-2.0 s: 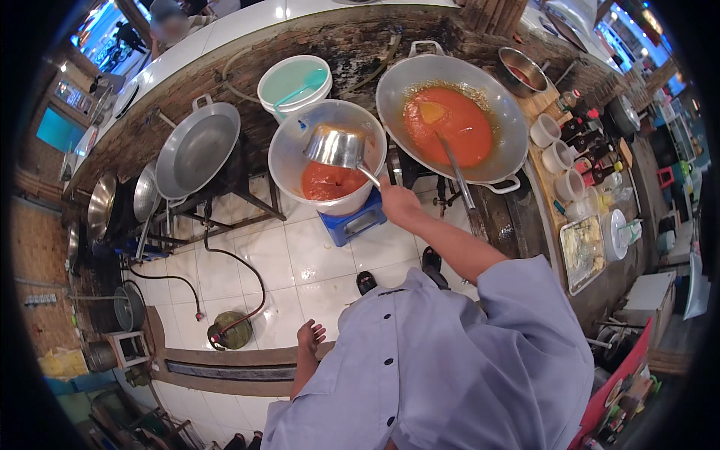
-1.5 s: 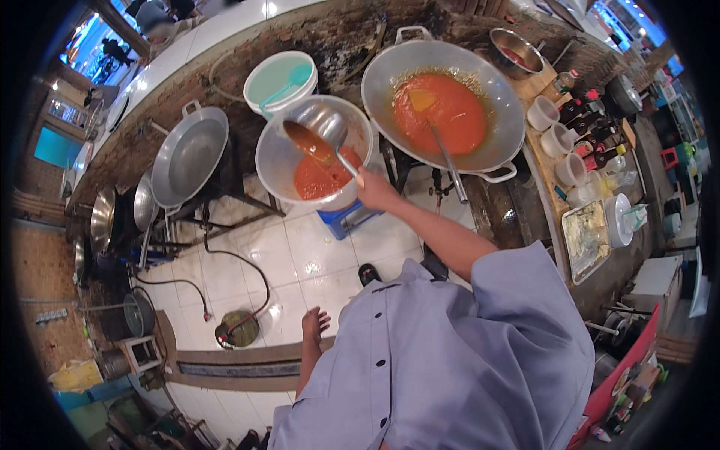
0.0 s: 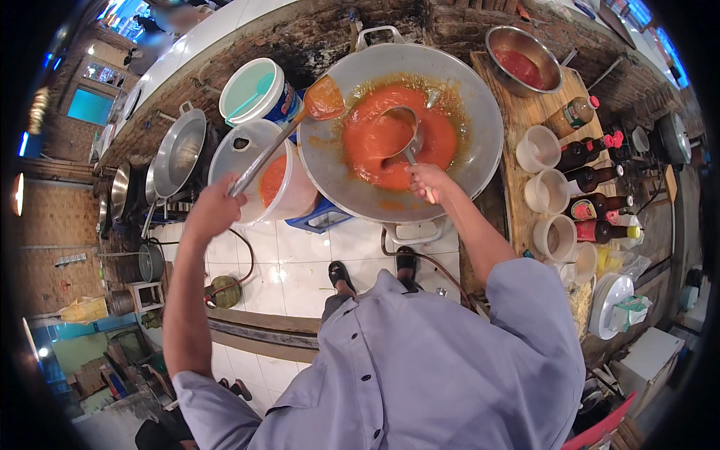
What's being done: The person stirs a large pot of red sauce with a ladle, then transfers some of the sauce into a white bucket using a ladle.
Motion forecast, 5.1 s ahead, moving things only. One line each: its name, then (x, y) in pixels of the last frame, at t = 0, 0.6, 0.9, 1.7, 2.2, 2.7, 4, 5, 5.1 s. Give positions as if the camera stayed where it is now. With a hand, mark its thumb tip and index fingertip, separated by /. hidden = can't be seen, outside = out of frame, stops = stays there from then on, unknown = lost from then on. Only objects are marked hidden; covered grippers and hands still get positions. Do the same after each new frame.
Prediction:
deep steel ladle with wooden handle: (395, 136) (435, 142) (436, 139) (442, 139) (450, 133) (448, 132) (457, 131) (447, 125) (440, 120)
long-handled metal wok spatula: (283, 136) (368, 157) (369, 151) (343, 131) (393, 142) (306, 151) (322, 167) (352, 140) (352, 155)
left hand: (246, 197)/(243, 193) (351, 197)/(347, 197) (340, 209)/(338, 200) (314, 159)/(309, 163) (349, 216)/(344, 194) (271, 178)/(269, 172) (295, 199)/(294, 188) (322, 225)/(317, 203) (329, 218)/(325, 201)
right hand: (409, 172)/(417, 175) (435, 192)/(443, 196) (429, 183)/(438, 186) (434, 195)/(441, 195) (433, 179)/(442, 181) (438, 186)/(446, 186) (446, 191)/(453, 188) (441, 191)/(447, 188) (437, 191)/(444, 187)

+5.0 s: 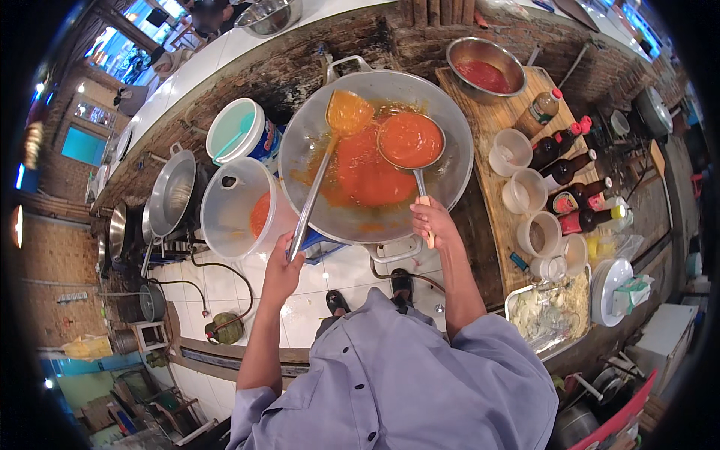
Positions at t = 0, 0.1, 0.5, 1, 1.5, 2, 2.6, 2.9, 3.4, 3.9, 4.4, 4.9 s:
deep steel ladle with wooden handle: (411, 143) (402, 140) (334, 149) (219, 202) (256, 208) (230, 204) (239, 201) (242, 200) (225, 200) (344, 120) (395, 141) (390, 169)
long-handled metal wok spatula: (322, 171) (325, 185) (345, 207) (345, 207) (345, 207) (345, 207) (345, 207) (345, 207) (345, 207) (354, 205) (281, 192) (315, 197)
left hand: (303, 253)/(297, 233) (311, 247)/(306, 232) (333, 256)/(330, 245) (296, 375)/(297, 375) (285, 367)/(293, 367) (264, 344)/(270, 342) (271, 347)/(276, 346) (273, 346)/(278, 344) (268, 312)/(274, 310) (352, 252)/(350, 252) (251, 234)/(249, 223) (286, 224)/(283, 225)
right hand: (413, 207)/(419, 203) (409, 207)/(415, 203) (363, 217)/(368, 210) (255, 238)/(258, 237) (281, 235)/(284, 233) (277, 248)/(278, 233) (283, 250)/(285, 240) (286, 253)/(287, 241) (254, 251)/(259, 247) (380, 182)/(386, 181) (409, 188)/(412, 183) (394, 214)/(401, 217)

